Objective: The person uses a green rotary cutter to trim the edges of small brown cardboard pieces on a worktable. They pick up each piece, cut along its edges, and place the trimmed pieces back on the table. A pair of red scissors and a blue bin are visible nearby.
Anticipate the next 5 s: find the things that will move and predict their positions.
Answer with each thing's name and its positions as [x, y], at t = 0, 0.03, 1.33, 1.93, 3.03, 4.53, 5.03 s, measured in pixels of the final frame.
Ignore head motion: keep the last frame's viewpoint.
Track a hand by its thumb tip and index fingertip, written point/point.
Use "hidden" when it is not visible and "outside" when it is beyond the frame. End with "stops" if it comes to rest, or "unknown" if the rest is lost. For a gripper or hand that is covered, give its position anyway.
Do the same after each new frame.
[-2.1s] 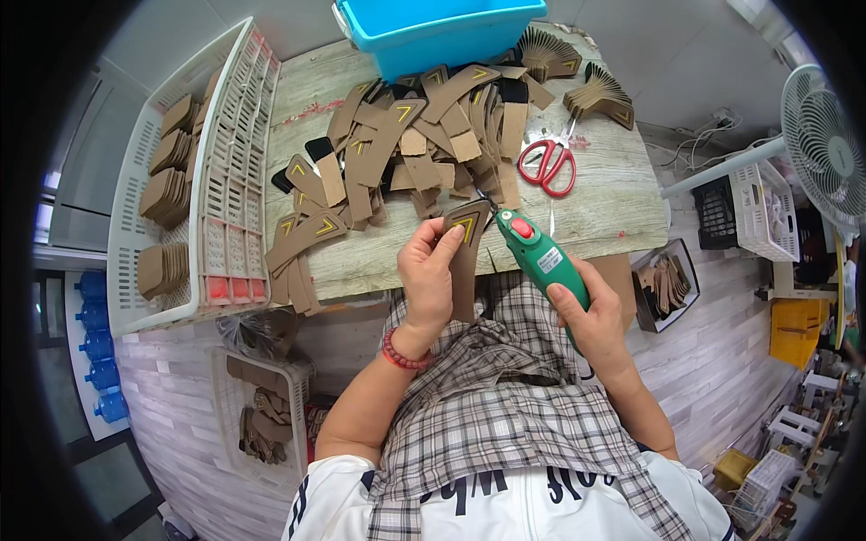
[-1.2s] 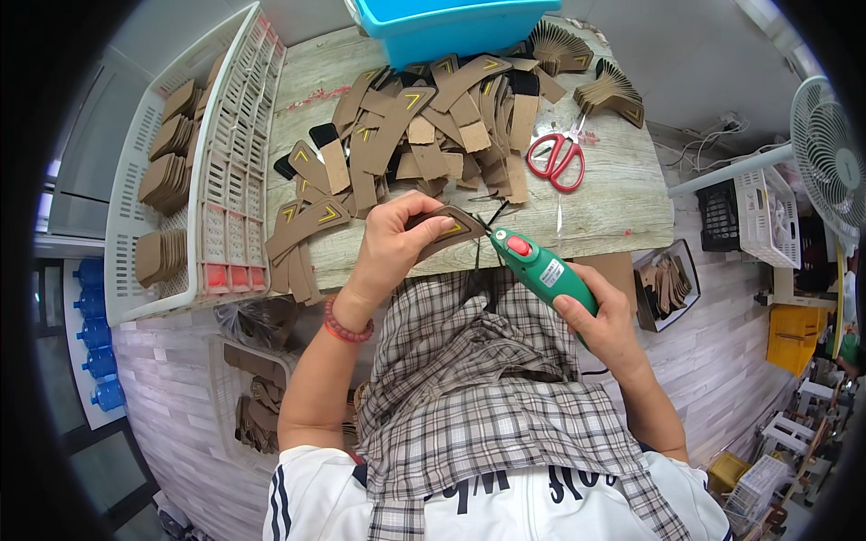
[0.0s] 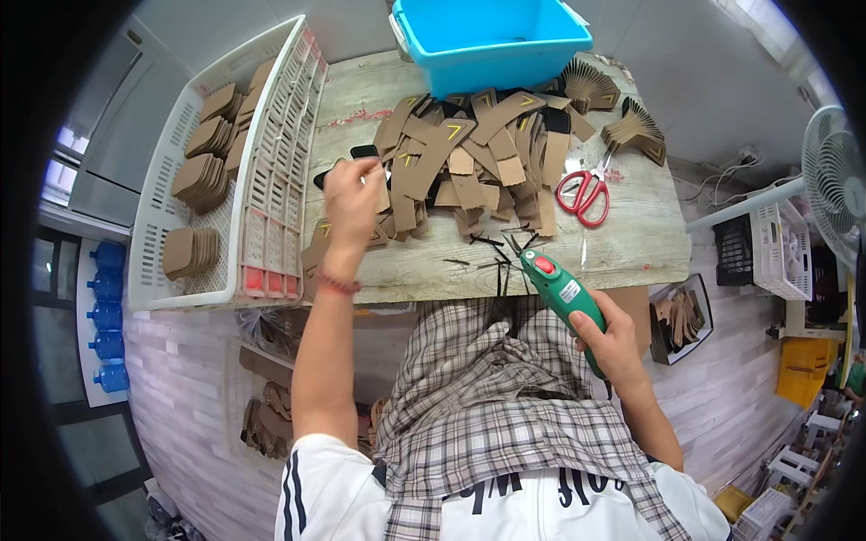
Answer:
green electric cutter: [563, 292] [563, 291] [571, 272] [575, 273] [567, 294] [571, 287] [562, 290]
brown piece with yellow chevron: [434, 154] [434, 154] [521, 232] [514, 266] [470, 249] [442, 194] [461, 215]
left hand: [378, 175]/[370, 166] [395, 162]/[385, 152] [499, 219]/[499, 219] [504, 237]/[505, 232] [479, 237]/[476, 225] [398, 198]/[395, 187] [487, 242]/[486, 230]
right hand: [571, 316]/[573, 295] [571, 315]/[573, 294] [577, 301]/[580, 282] [582, 300]/[584, 279] [575, 324]/[579, 296] [579, 313]/[580, 288] [568, 317]/[575, 294]

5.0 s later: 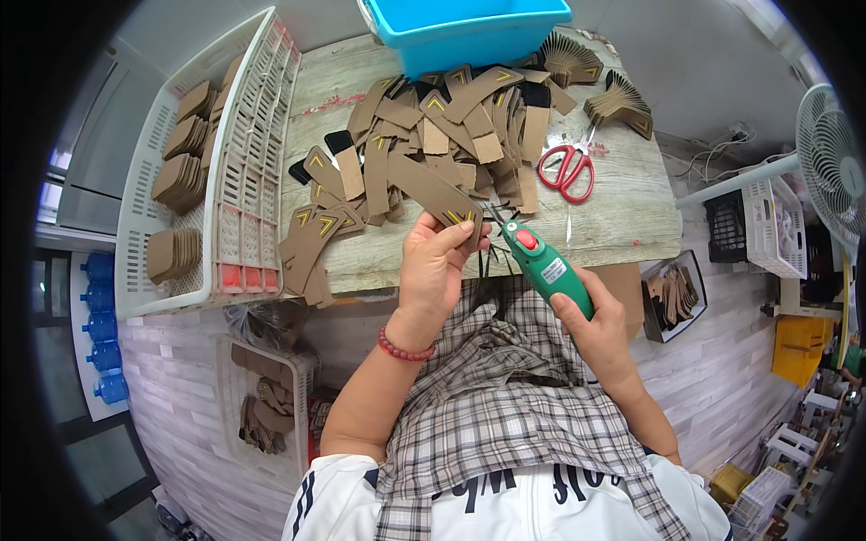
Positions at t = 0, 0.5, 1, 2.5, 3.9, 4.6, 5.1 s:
brown piece with yellow chevron: [433, 193] [433, 196] [436, 203] [308, 240] stops
brown piece with yellow chevron: [376, 173] [376, 173] [376, 173] [487, 206] [468, 247] [444, 226] [444, 237]
left hand: [464, 221]/[463, 208] [472, 213]/[473, 209] [468, 230]/[470, 226] [462, 195]/[459, 193] [463, 220]/[470, 212] [448, 216]/[447, 214] [456, 229]/[452, 228]

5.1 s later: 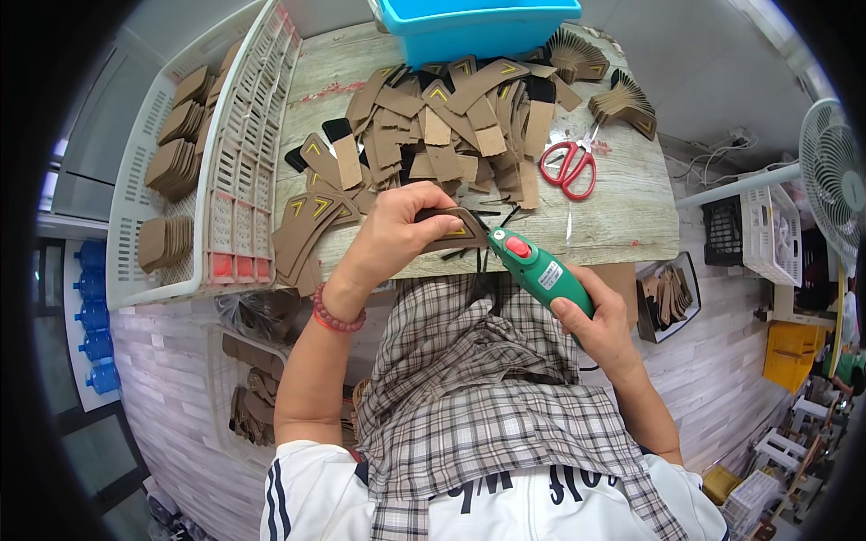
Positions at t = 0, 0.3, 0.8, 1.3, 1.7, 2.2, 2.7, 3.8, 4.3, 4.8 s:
green electric cutter: [541, 273] [527, 269] [536, 265] [543, 253] [535, 243] [548, 249] [556, 245] [556, 257] [551, 265] [548, 267]
brown piece with yellow chevron: [444, 231] [438, 248] [396, 242] [350, 236] [311, 232] stops
brown piece with yellow chevron: [364, 96] [364, 96] [364, 96] [356, 67] [407, 168] [492, 198] [512, 216] [459, 217] [447, 212] [453, 228]
left hand: [455, 223]/[451, 222] [457, 243]/[451, 241] [349, 126]/[343, 129] [347, 78]/[345, 68] [388, 156]/[387, 149] [469, 182]/[461, 183] [494, 204]/[491, 206] [452, 200]/[458, 193] [450, 200]/[444, 196] [465, 217]/[461, 218]
right hand: [552, 303]/[554, 275] [538, 301]/[541, 271] [544, 294]/[548, 270] [551, 283]/[554, 261] [542, 277]/[548, 254] [553, 280]/[559, 258] [562, 275]/[568, 253] [561, 287]/[565, 260] [561, 295]/[564, 269] [558, 296]/[560, 270]

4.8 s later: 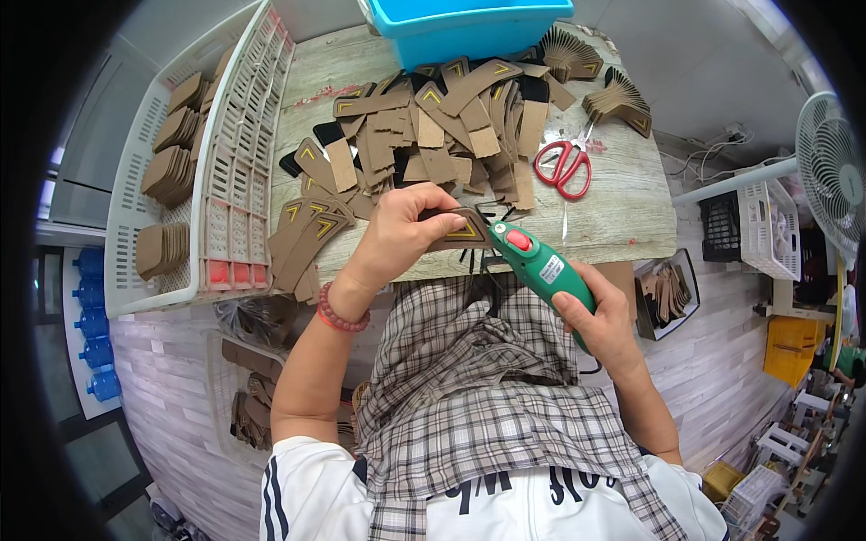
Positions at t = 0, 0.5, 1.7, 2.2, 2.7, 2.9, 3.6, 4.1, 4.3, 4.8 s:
green electric cutter: [544, 268] [541, 261] [549, 251] [551, 249] [555, 246] [554, 248] [555, 257] [553, 262] [551, 265] [544, 273]
brown piece with yellow chevron: [447, 231] [325, 222] [324, 234] stops
brown piece with yellow chevron: [371, 103] [371, 103] [478, 189] [500, 210] [505, 249] [482, 246] [446, 229] [443, 220] [443, 222] [446, 237]
left hand: [460, 220]/[455, 220] [335, 188]/[333, 186] [459, 174]/[459, 169] [484, 194]/[485, 197] [491, 216]/[493, 217] [480, 212]/[482, 208] [465, 206]/[465, 204] [460, 207]/[458, 206] [459, 212]/[457, 212] [466, 239]/[461, 235]
right hand: [554, 297]/[556, 271] [549, 287]/[550, 265] [552, 284]/[562, 254] [557, 280]/[562, 254] [562, 278]/[567, 252] [561, 280]/[565, 253] [562, 284]/[563, 257] [560, 292]/[562, 265] [560, 295]/[561, 268] [556, 302]/[555, 274]

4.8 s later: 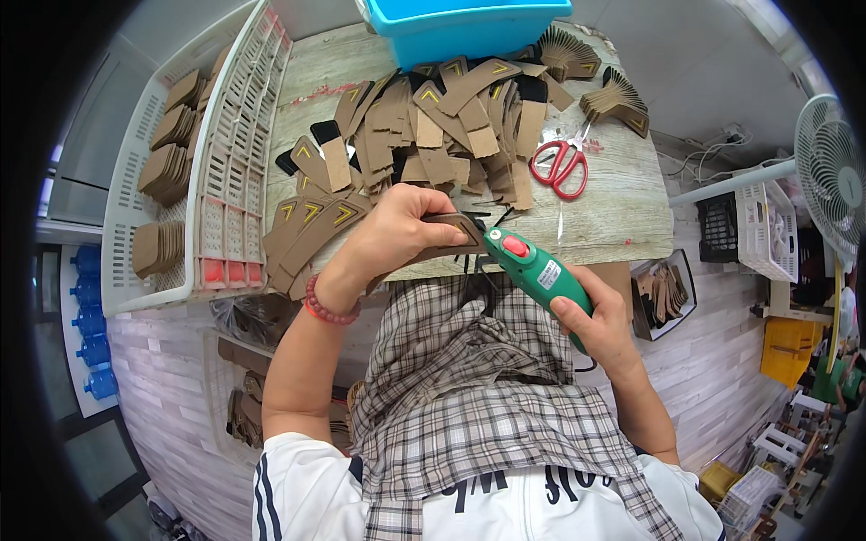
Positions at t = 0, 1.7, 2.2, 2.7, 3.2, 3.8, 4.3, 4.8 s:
green electric cutter: [540, 273] [550, 241] [556, 244] [562, 240] [564, 242] [562, 248] [557, 258] [551, 266]
brown piece with yellow chevron: [441, 237] [330, 234] stops
brown piece with yellow chevron: [311, 162] [480, 190] [502, 187] [522, 230] [489, 237] [473, 223] [458, 213] [447, 215]
left hand: [461, 239]/[456, 234] [457, 168]/[453, 157] [477, 172]/[473, 172] [501, 206]/[502, 205] [482, 206]/[487, 199] [469, 197]/[476, 188] [458, 195]/[462, 193] [452, 202]/[448, 198]
right hand: [551, 303]/[551, 274] [556, 271]/[562, 247] [561, 276]/[568, 252] [566, 271]/[571, 248] [568, 273]/[571, 249] [567, 278]/[570, 253] [563, 288]/[567, 262] [559, 296]/[562, 269]

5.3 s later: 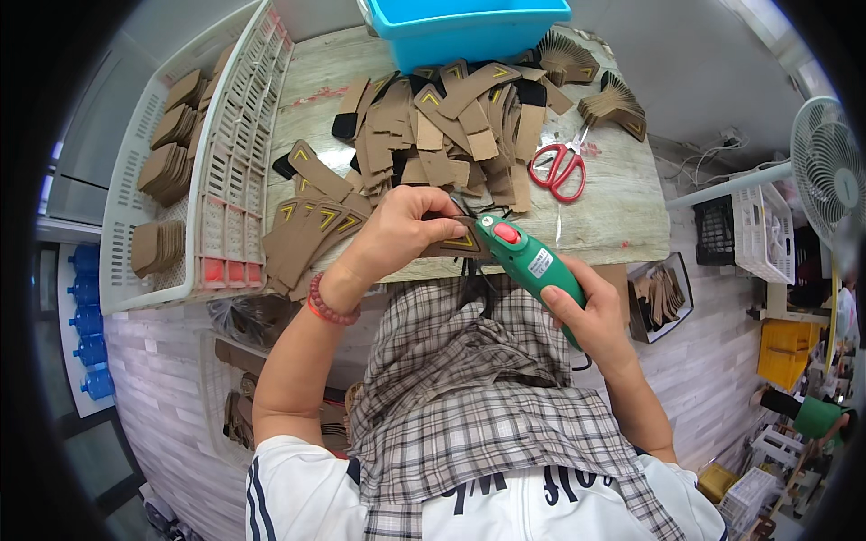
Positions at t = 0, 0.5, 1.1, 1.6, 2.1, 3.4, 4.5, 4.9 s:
green electric cutter: [532, 261] [537, 258] [537, 254] [541, 249] [551, 243] [558, 252] [542, 254] [544, 252]
brown piece with yellow chevron: [447, 239] [329, 238] [329, 238] [329, 238] [329, 238] [329, 238] hidden hidden
brown piece with black tip: [349, 110] [349, 110] [333, 107] [470, 186] [498, 200] [449, 225] [358, 206] [332, 234]
left hand: [455, 226]/[451, 225] [326, 143]/[332, 126] [326, 121]/[327, 110] [448, 176]/[450, 171] [481, 190]/[483, 191] [453, 198]/[458, 196] [360, 195]/[361, 196] [302, 149]/[285, 150]
right hand: [544, 291]/[546, 264] [547, 285]/[549, 264] [546, 282]/[548, 257] [547, 282]/[553, 259] [556, 275]/[559, 252] [564, 283]/[565, 257] [549, 284]/[551, 258] [552, 284]/[553, 260]

